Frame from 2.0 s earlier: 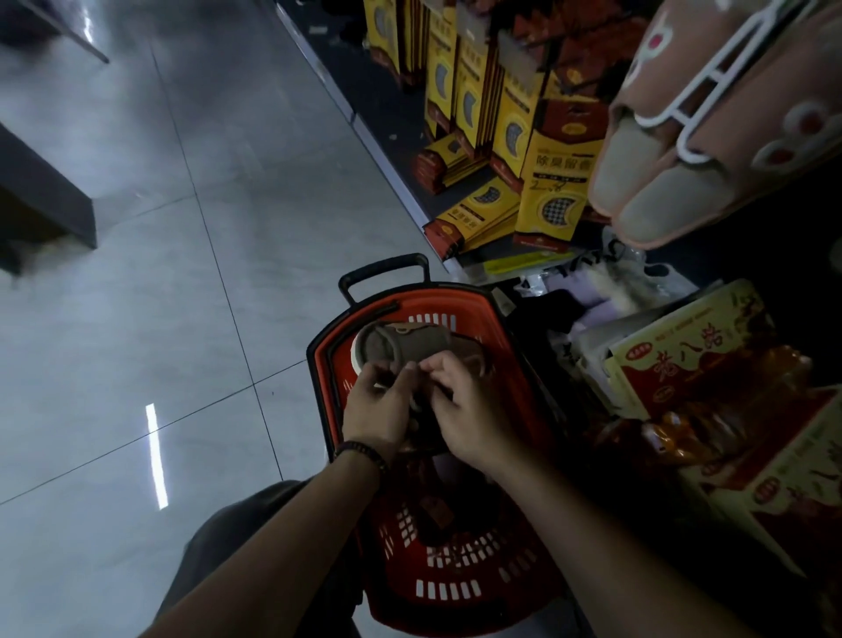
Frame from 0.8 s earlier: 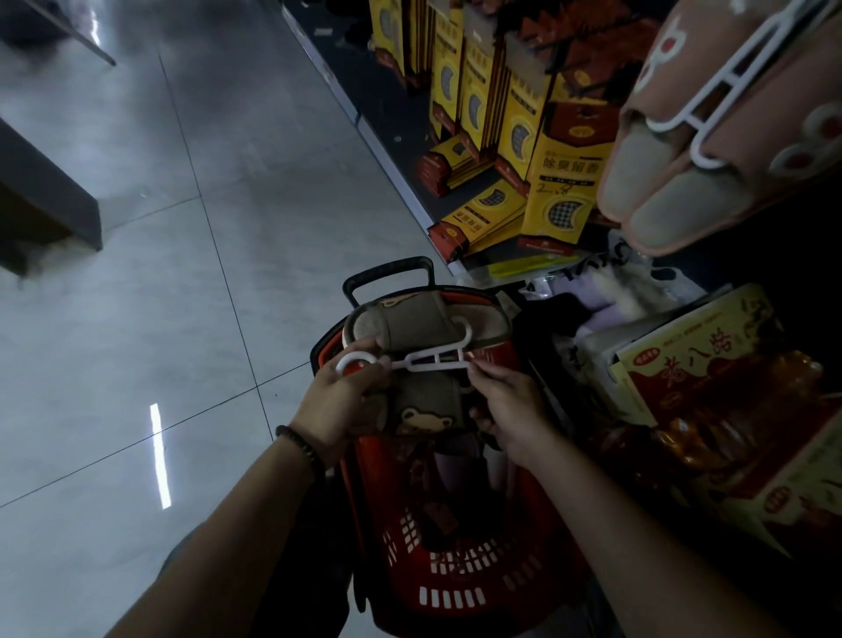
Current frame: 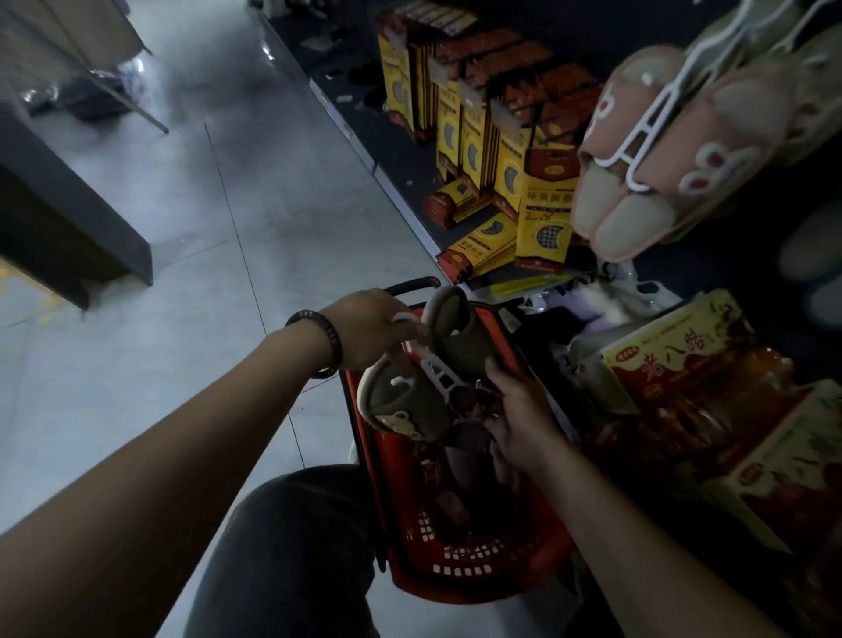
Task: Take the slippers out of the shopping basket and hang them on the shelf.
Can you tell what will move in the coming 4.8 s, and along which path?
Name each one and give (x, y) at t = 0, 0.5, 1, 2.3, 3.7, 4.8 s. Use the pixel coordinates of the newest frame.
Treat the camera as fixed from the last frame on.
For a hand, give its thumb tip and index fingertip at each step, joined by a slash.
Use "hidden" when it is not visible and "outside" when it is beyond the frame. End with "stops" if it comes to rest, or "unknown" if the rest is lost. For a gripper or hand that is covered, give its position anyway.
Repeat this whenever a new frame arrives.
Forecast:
olive bear slippers on white hanger: (434, 371) (449, 343) (457, 344) (614, 237) (604, 231) (604, 231)
pair of mauve slippers: (467, 467) (467, 467) (467, 467) (467, 467) (467, 467) (447, 437)
left hand: (420, 319)/(424, 341) (453, 280)/(446, 308) (479, 279)/(462, 300) (688, 65)/(711, 33) (450, 343)/(457, 338) (444, 397)/(454, 364)
right hand: (482, 361)/(470, 364) (452, 404)/(452, 407) (460, 408)/(458, 417) outside/(720, 47) (470, 348)/(469, 353) (473, 458)/(471, 450)

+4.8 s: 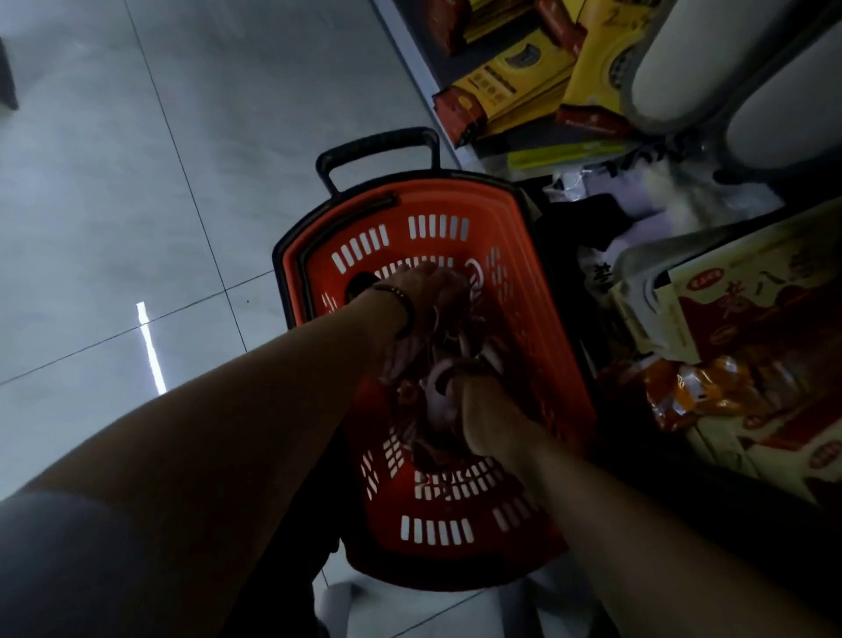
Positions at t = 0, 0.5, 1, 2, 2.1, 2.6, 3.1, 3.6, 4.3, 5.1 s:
pair of mauve slippers: (432, 375) (443, 364) (427, 344) (425, 323) (423, 322) (396, 300) (358, 277) (351, 272) (380, 260) (422, 243)
white plastic slipper hanger: hidden hidden hidden hidden hidden (461, 291) (461, 291) (449, 286) (506, 306) (485, 235)
right hand: (462, 401)/(460, 385) (477, 364)/(481, 347) (484, 335)/(456, 314) (453, 316)/(435, 299) (449, 313)/(443, 289) (494, 267)/(496, 245) (495, 307)/(488, 254) (484, 279)/(469, 255) (530, 269)/(547, 308) (430, 289)/(437, 263)

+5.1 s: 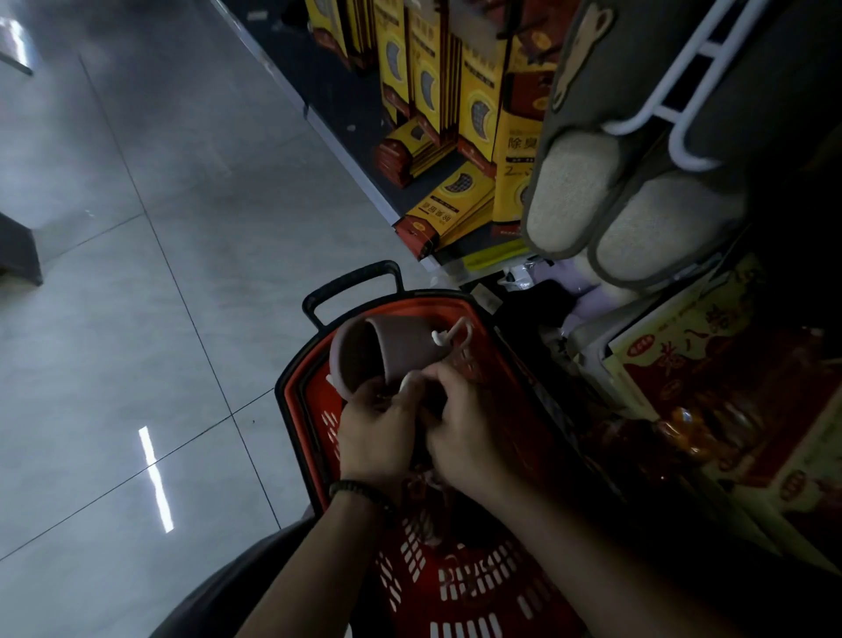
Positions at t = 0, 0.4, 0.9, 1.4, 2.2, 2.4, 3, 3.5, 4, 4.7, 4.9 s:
pair of mauve slippers: (395, 368) (390, 372) (390, 370) (398, 355) (382, 381) (375, 392) (378, 390) (396, 383) (509, 437) outside outside
white plastic slipper hanger: (441, 358) (421, 378) (425, 366) (421, 373) (388, 412) (388, 419) (417, 438) (438, 448) outside hidden hidden
left hand: (410, 372)/(413, 380) (367, 367)/(383, 368) (353, 359)/(371, 363) (343, 343)/(367, 369) (350, 365)/(365, 383) (357, 373)/(361, 406) (374, 337)/(355, 394) (427, 337)/(387, 376) outside/(745, 591) unknown
right hand: (407, 404)/(410, 382) (443, 356)/(444, 347) (479, 338)/(468, 356) (457, 346)/(452, 370) (441, 368)/(432, 373) (448, 379)/(441, 386) (411, 465)/(413, 479) (457, 499)/(454, 530) outside unknown

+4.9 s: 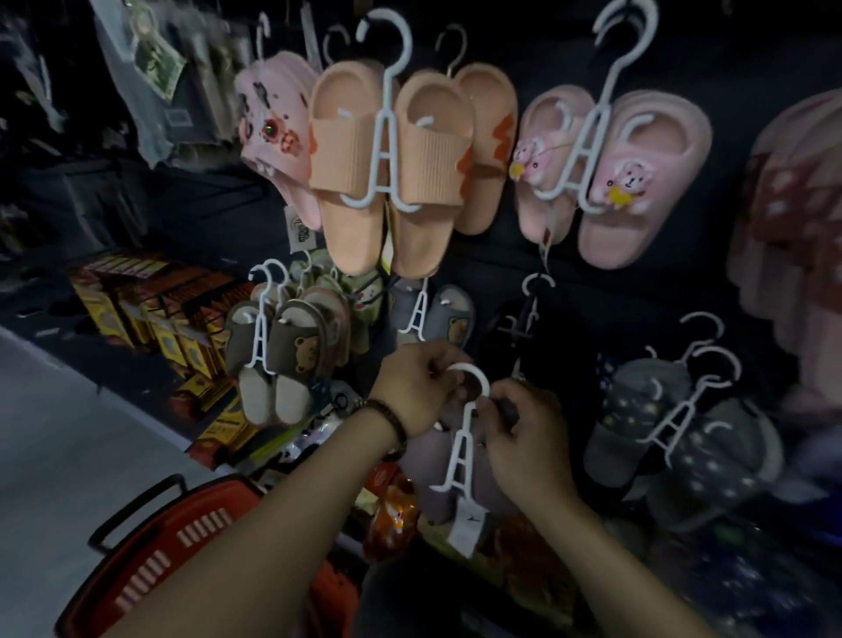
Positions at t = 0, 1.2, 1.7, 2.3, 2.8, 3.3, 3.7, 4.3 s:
olive bear slippers on white hanger: (274, 358) (274, 358) (274, 358) (274, 353) (269, 351) (298, 374) (367, 383) (400, 367)
pair of mauve slippers: (460, 467) (510, 396) (533, 374) stops
white plastic slipper hanger: (462, 447) (512, 376) (521, 369) stops
left hand: (458, 371)/(466, 373) (475, 347)/(487, 342) (294, 357)/(301, 364) (256, 359)/(265, 359) (252, 367)/(253, 357) (297, 406)/(287, 387) (354, 414)/(361, 388) (386, 383)/(392, 369)
right hand: (484, 399)/(491, 418) (532, 351)/(546, 346) (317, 360)/(319, 370) (267, 298)/(263, 302) (260, 283)/(262, 303) (299, 315)/(299, 340) (366, 320)/(368, 347) (400, 303)/(393, 320)

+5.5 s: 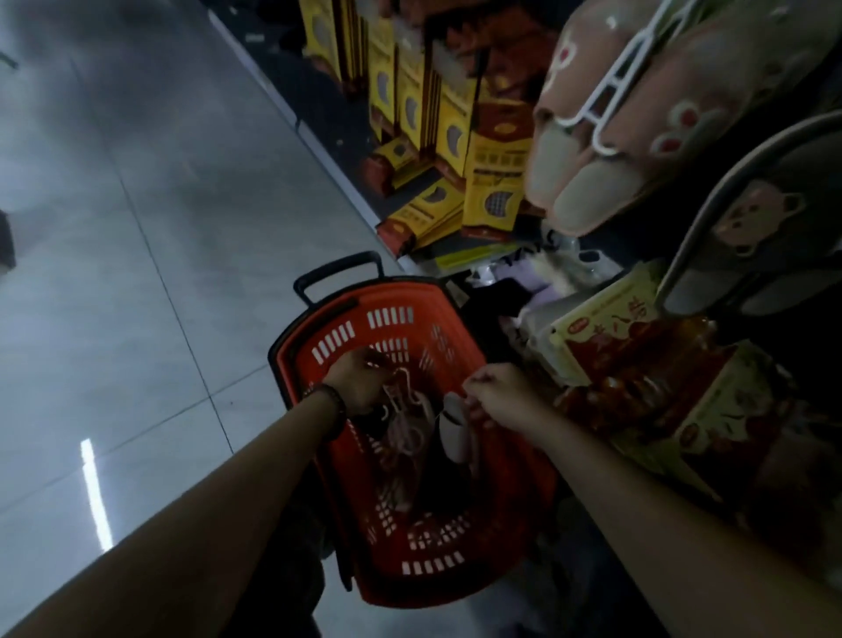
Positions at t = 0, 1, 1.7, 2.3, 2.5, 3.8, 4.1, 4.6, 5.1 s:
cream slide slipper: hidden (399, 443) (410, 406) (366, 403) (343, 397) (436, 405) (477, 398) (492, 399) (483, 383)
cream slide slipper: (457, 430) (457, 430) (457, 430) (457, 430) (457, 430) hidden hidden hidden (416, 372)
white plastic slipper hanger: (405, 410) (394, 403) (414, 331) (460, 302) (470, 296) (438, 314) (474, 292) (471, 294) (472, 278)
left hand: (390, 374)/(387, 375) (359, 374)/(359, 379) (422, 403)/(392, 390) (369, 364)/(350, 371) (350, 362)/(333, 366) (417, 402)/(425, 393) (414, 420)/(416, 408) (465, 426)/(451, 402) (427, 404)/(424, 374)
right hand: (463, 387)/(466, 400) (406, 434)/(414, 426) (436, 364)/(445, 379) (462, 334)/(480, 355) (469, 327)/(470, 349) (453, 342)/(441, 327) (480, 330)/(471, 325) (483, 328)/(473, 324) (481, 317)/(470, 319)

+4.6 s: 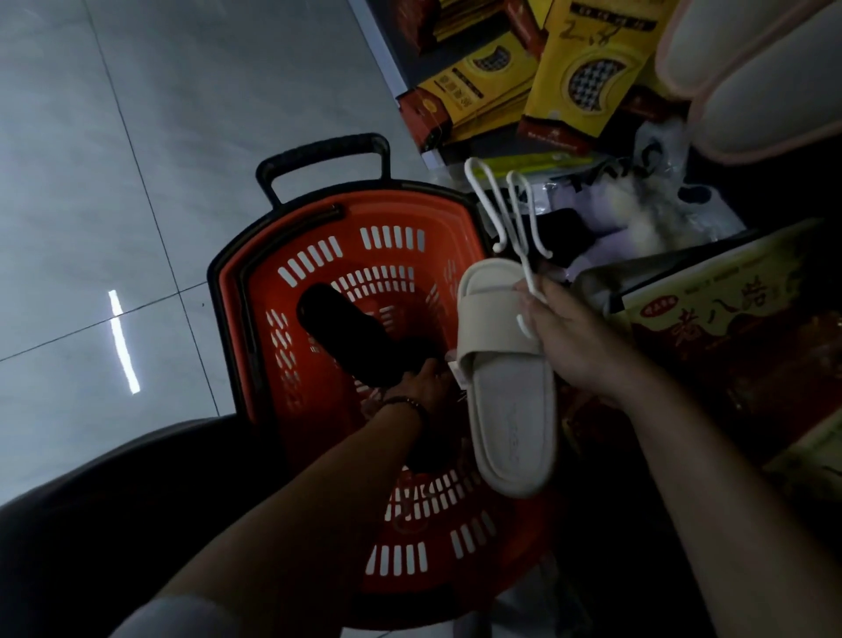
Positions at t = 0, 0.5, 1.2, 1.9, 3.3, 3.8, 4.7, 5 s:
cream slide slipper: (507, 375) (500, 355) (472, 398) (479, 349) (446, 350) (422, 302) (333, 195) (325, 190)
cream slide slipper: hidden (409, 336) (308, 321) (353, 363) (346, 422) (370, 409) (335, 316) (320, 314)
white plastic slipper hanger: (513, 237) (520, 214) (408, 263) (453, 205) (397, 199) (426, 160) (390, 259) (392, 247)
left hand: (465, 398)/(454, 361) (417, 381)/(421, 336) (313, 242)/(295, 271) (345, 306)/(337, 307) (388, 320)/(387, 315) (387, 307)/(369, 307) (323, 218)/(339, 241) (315, 224)/(325, 243)
right hand: (519, 291)/(505, 280) (521, 277)/(503, 276) (455, 332)/(427, 330) (483, 269)/(456, 260) (429, 273)/(399, 272) (464, 240)/(443, 235) (321, 294)/(328, 252) (305, 301)/(301, 279)

